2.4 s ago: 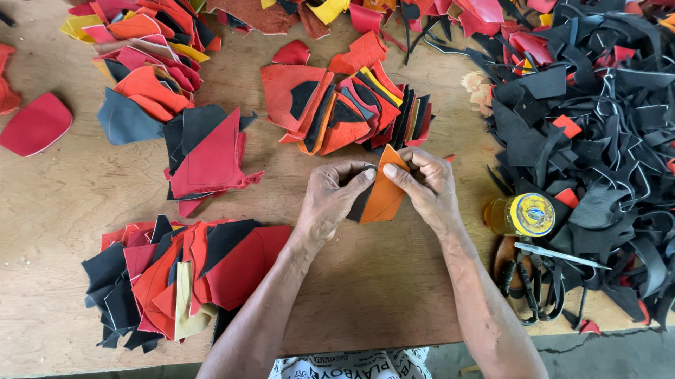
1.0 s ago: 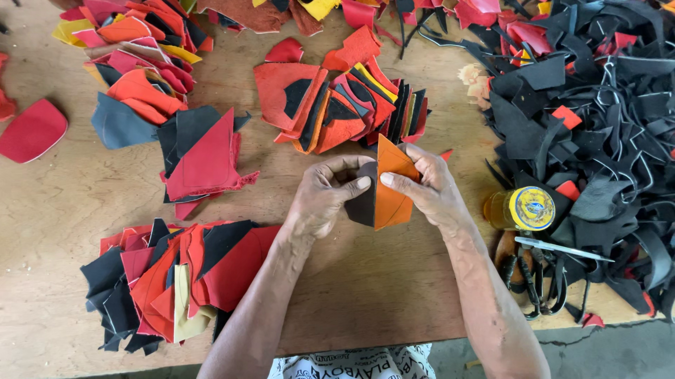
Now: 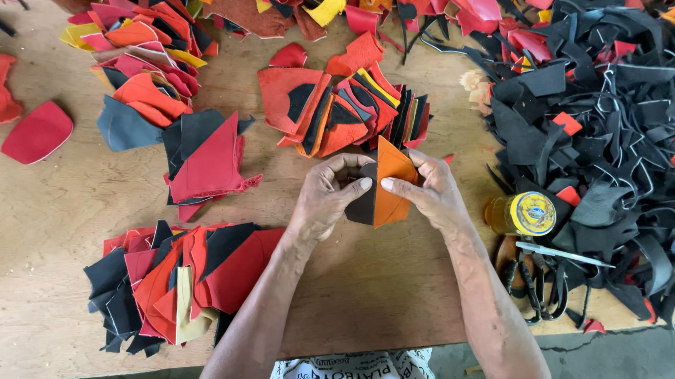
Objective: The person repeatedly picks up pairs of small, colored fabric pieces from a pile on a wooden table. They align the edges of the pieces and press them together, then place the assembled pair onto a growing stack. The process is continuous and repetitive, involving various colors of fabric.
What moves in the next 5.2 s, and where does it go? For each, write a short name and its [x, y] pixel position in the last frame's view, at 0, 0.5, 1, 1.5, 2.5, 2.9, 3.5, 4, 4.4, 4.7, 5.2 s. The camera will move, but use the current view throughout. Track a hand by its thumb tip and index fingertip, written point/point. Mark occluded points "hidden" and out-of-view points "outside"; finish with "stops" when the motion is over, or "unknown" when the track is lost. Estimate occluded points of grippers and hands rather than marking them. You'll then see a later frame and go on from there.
orange and dark brown leather pair: [383, 189] [383, 188] [381, 186] [380, 195] [392, 181] [376, 213] [369, 227] [369, 209] [372, 226] [372, 225] [370, 212]
small red-orange triangular scrap: [448, 159] [448, 159] [448, 159] [448, 159] [445, 167] [444, 170] [400, 200] [366, 223] [368, 206] [370, 205] [369, 225]
left hand: [370, 181]/[373, 164] [373, 184]/[373, 164] [367, 171]/[373, 161] [369, 173]/[372, 172] [374, 187]/[374, 171] [352, 235]/[348, 200] [352, 255]/[355, 221] stops
right hand: [386, 184]/[383, 163] [379, 183]/[380, 165] [387, 170]/[388, 168] [381, 169]/[391, 176] [415, 155]/[414, 148] [436, 174]/[441, 169] [380, 214]/[375, 205] [379, 217]/[370, 218] [375, 217]/[375, 212] [380, 219]/[377, 215] [381, 225]/[376, 217]

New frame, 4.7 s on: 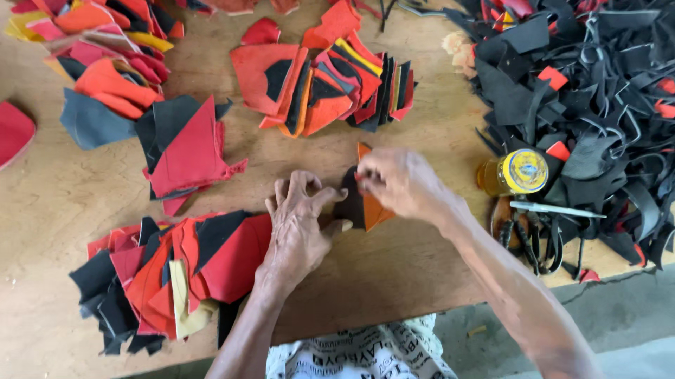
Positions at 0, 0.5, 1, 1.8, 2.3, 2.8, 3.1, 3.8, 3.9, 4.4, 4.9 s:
orange and dark brown leather pair: [363, 198] [361, 186] [366, 181] [360, 189] [366, 181] [376, 187] [374, 178] [375, 168] [376, 169] [377, 165] [371, 162]
small red-orange triangular scrap: [360, 177] [360, 198] [360, 219] hidden hidden [422, 171] stops
left hand: [345, 229]/[342, 196] [345, 229]/[343, 196] [345, 228]/[343, 196] [345, 229]/[343, 199] [344, 228]/[341, 196] [359, 213]/[348, 172] [355, 188]/[355, 172] [364, 195]/[352, 180] [365, 197]/[354, 183] [368, 193]/[357, 183] [359, 182]/[353, 174]
right hand: [370, 192]/[367, 188] [372, 198]/[367, 191] [371, 208]/[366, 201] [366, 198]/[365, 190] [371, 214]/[373, 207] [382, 155]/[394, 108] [370, 166]/[377, 123] [378, 153]/[378, 147] [382, 148]/[379, 142] [400, 132]/[381, 135] [395, 146]/[387, 136]

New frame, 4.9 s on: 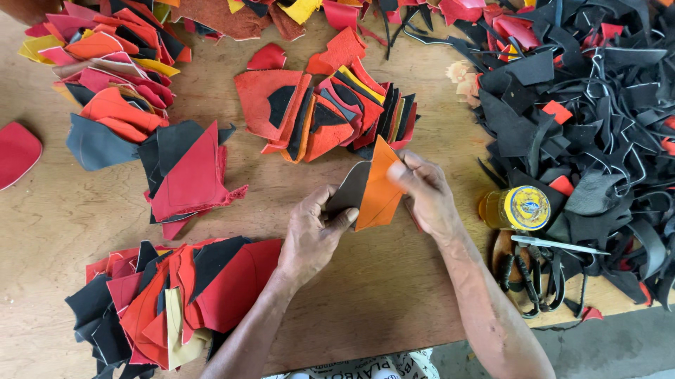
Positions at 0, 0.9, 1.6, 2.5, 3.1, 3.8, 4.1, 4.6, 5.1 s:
orange and dark brown leather pair: [371, 188] [299, 229] [199, 169] stops
red leather piece: hidden hidden hidden hidden [417, 125] [417, 125] [413, 130] [413, 126] [444, 111]
left hand: [357, 212]/[352, 203] [388, 259]/[389, 227] [375, 244]/[370, 211] [370, 204]/[362, 203] [367, 135]/[323, 101] [400, 152]/[372, 102] [399, 154]/[383, 94] [394, 155]/[404, 110] [399, 146]/[400, 107]
right hand: [395, 176]/[387, 165] [312, 228]/[302, 211] [204, 140]/[196, 94] [429, 211]/[416, 189] [405, 145]/[428, 109] [410, 141]/[416, 115] [410, 139]/[419, 114] [415, 135]/[430, 114] [462, 126]/[475, 115]

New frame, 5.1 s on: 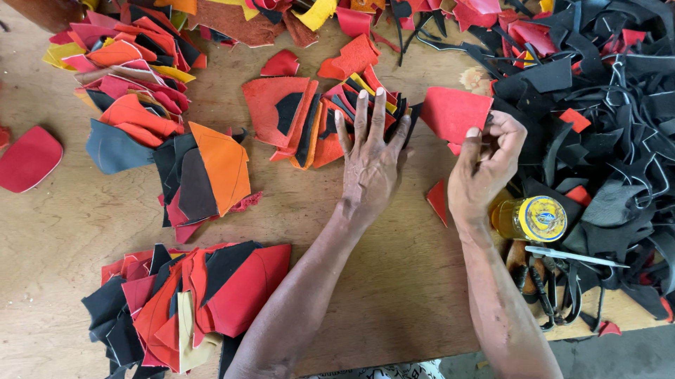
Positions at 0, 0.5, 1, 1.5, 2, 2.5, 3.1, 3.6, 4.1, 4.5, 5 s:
red leather piece: [455, 115] [386, 124] [346, 171] [330, 167] [323, 178] [363, 202] [351, 218] [345, 218] [345, 213] [344, 214] [355, 184]
black triangular leather piece: hidden [396, 155] [366, 232] [401, 178] [399, 180] [410, 185] [397, 182] [395, 184] [385, 190] [390, 204] [401, 184]
left hand: [409, 150]/[410, 110] [376, 151]/[374, 158] [353, 182]/[342, 164] [347, 184]/[327, 157] [330, 182]/[331, 170] [364, 209]/[360, 190] [354, 201]/[344, 200] [350, 198]/[347, 181] [345, 202]/[354, 179] [349, 210]/[353, 183] [340, 202]/[351, 162]
right hand: [474, 130]/[488, 118] [407, 195]/[392, 179] [384, 234]/[365, 221] [398, 178]/[395, 161] [394, 182]/[394, 164] [391, 188]/[400, 176] [391, 188]/[390, 164] [382, 200]/[387, 166] [380, 196]/[379, 174] [382, 208]/[379, 191] [393, 184]/[397, 172]

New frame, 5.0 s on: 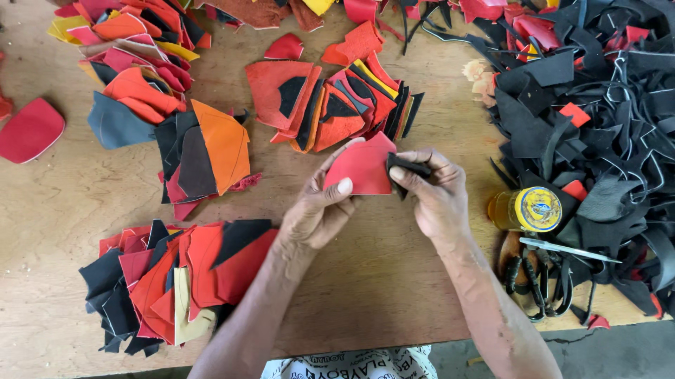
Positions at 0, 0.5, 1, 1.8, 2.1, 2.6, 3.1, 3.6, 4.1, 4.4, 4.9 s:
red leather piece: [362, 167] [335, 144] [336, 147] [336, 145] [337, 145] [361, 166] [352, 204] [349, 195] stops
black triangular leather piece: [406, 172] [415, 160] [403, 152] [396, 153] [397, 153] [413, 172] [390, 183] stops
left hand: [346, 185]/[357, 147] [336, 157]/[348, 152] [350, 169]/[350, 158] [348, 169]/[355, 163] [349, 170]/[353, 165] [377, 191]/[372, 160] [363, 188]/[351, 180] [351, 184]/[357, 160] [347, 172]/[357, 154] stops
right hand: [398, 171]/[402, 159] [417, 154]/[410, 150] [391, 172]/[398, 142] [386, 175]/[401, 141] [387, 176]/[401, 143] [400, 172]/[410, 167] [382, 179]/[379, 173] [380, 177]/[384, 162] stops

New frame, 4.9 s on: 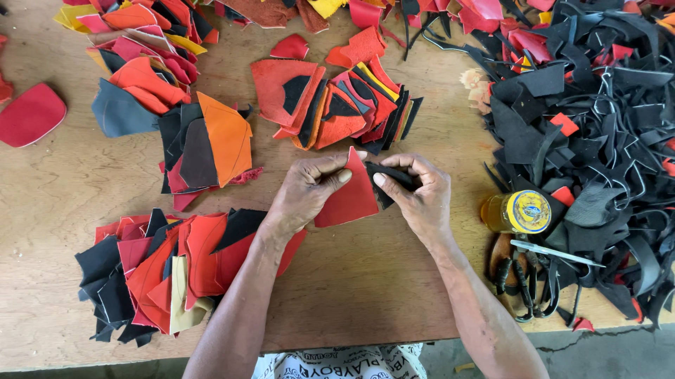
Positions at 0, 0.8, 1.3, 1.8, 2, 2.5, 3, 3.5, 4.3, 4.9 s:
black triangular leather piece: [389, 181] [388, 181] [387, 182] [388, 184] [387, 187] [387, 190] [387, 187] [387, 189] [391, 196] [389, 200]
left hand: [351, 175]/[361, 157] [352, 175]/[361, 157] [351, 174]/[358, 160] [353, 177]/[359, 161] [356, 186]/[361, 163] [357, 186]/[364, 163] [358, 184]/[360, 164] [359, 184]/[361, 157] [364, 187]/[362, 183] [363, 189]/[358, 183]
right hand: [376, 177]/[384, 166] [377, 176]/[384, 166] [377, 179]/[382, 167] [382, 179]/[381, 167] [375, 184]/[379, 170] [378, 182]/[379, 173] [377, 181]/[384, 173] [376, 183]/[382, 173] [376, 183]/[381, 176] [373, 186]/[378, 182]

